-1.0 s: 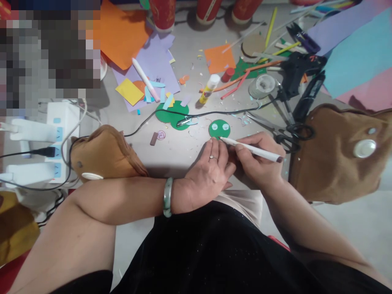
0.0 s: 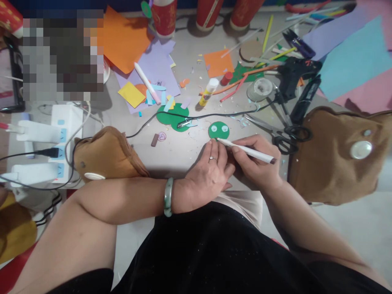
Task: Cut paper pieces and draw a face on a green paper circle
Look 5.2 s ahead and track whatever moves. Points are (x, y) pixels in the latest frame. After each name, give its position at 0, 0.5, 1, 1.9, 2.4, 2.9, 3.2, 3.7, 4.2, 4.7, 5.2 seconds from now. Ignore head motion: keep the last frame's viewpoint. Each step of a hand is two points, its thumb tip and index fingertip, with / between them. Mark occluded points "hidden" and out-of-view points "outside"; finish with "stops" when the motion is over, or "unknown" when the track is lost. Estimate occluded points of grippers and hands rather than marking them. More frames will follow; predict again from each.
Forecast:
white marker pen: (246, 150) (255, 149) (254, 149) (258, 146) (174, 138) (153, 117) stops
black marker pen: (305, 99) (305, 99) (305, 99) (305, 99) (305, 99) (305, 99) (306, 95) (307, 89) outside (293, 141) (278, 143)
left hand: (229, 180)/(228, 151) (229, 180)/(227, 151) (229, 180)/(227, 151) (230, 178)/(227, 150) (233, 178)/(233, 156) (230, 181)/(222, 162) (227, 179)/(227, 149) (227, 178)/(227, 148) (226, 179)/(226, 150) stops
right hand: (232, 146)/(231, 146) (238, 143)/(238, 144) (238, 143)/(239, 146) (244, 143)/(243, 141) (165, 157)/(162, 134) (167, 144)/(164, 136) (284, 101)/(285, 97) (290, 103)/(304, 92) (363, 70)/(380, 53) (268, 152)/(280, 129) (263, 140)/(258, 133)

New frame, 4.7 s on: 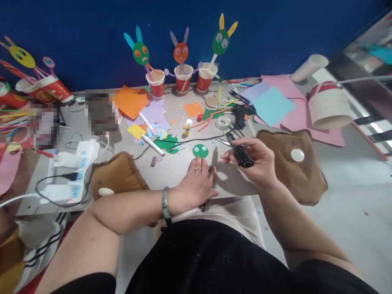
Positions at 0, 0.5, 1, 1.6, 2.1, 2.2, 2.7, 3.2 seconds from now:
black marker pen: (240, 151) (237, 155) (230, 160) (216, 151) (220, 150) stops
white paper cup stack: (309, 67) (309, 67) (309, 67) (309, 67) (309, 67) (309, 67) (309, 67) (328, 60)
left hand: (216, 191)/(212, 167) (217, 192)/(212, 167) (218, 193)/(211, 169) (217, 192)/(212, 166) (216, 187)/(209, 165) (217, 185)/(210, 163) (215, 174)/(211, 159) (211, 170)/(213, 158)
right hand: (228, 159)/(232, 145) (227, 154)/(225, 150) (216, 157)/(217, 152) (224, 152)/(213, 143) (271, 136)/(269, 134) (318, 94)/(320, 89) (319, 61)/(351, 43) (312, 73)/(330, 48)

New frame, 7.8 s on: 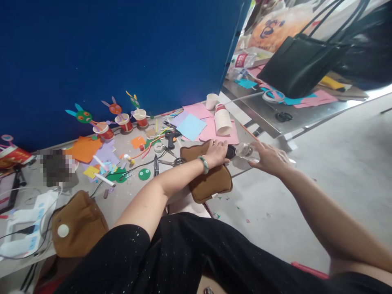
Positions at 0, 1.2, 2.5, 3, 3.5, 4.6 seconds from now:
clear plastic bottle: (260, 155) (270, 141) hidden hidden hidden hidden
bright blue paper sheet: (297, 100) (297, 100) (297, 100) (297, 100) (283, 98) hidden
left hand: (228, 159)/(225, 145) (213, 195)/(210, 195) unknown
right hand: (249, 158)/(249, 145) (249, 142)/(239, 140) unknown

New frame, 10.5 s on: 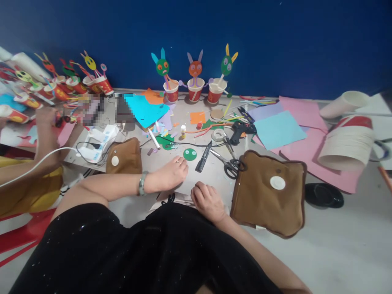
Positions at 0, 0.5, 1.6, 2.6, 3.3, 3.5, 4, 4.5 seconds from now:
black marker pen: (203, 157) (203, 157) hidden (344, 200) (202, 167) (197, 167) (235, 160) (212, 169)
left hand: (184, 171)/(184, 169) (191, 184)/(195, 166) (187, 188)/(194, 167) (187, 187)/(195, 167) (186, 186)/(194, 167) (186, 186)/(194, 167) (186, 187)/(193, 167) (188, 189)/(194, 167)

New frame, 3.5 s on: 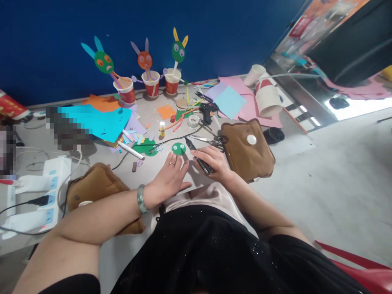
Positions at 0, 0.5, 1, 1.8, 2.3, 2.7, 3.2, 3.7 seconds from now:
black marker pen: (198, 157) (219, 136) (213, 152) (202, 155) stops
right hand: (194, 160)/(188, 152) (219, 144)/(211, 136) (202, 153)/(204, 144) (189, 157)/(191, 154) (188, 158)/(189, 153) (189, 158)/(191, 154) stops

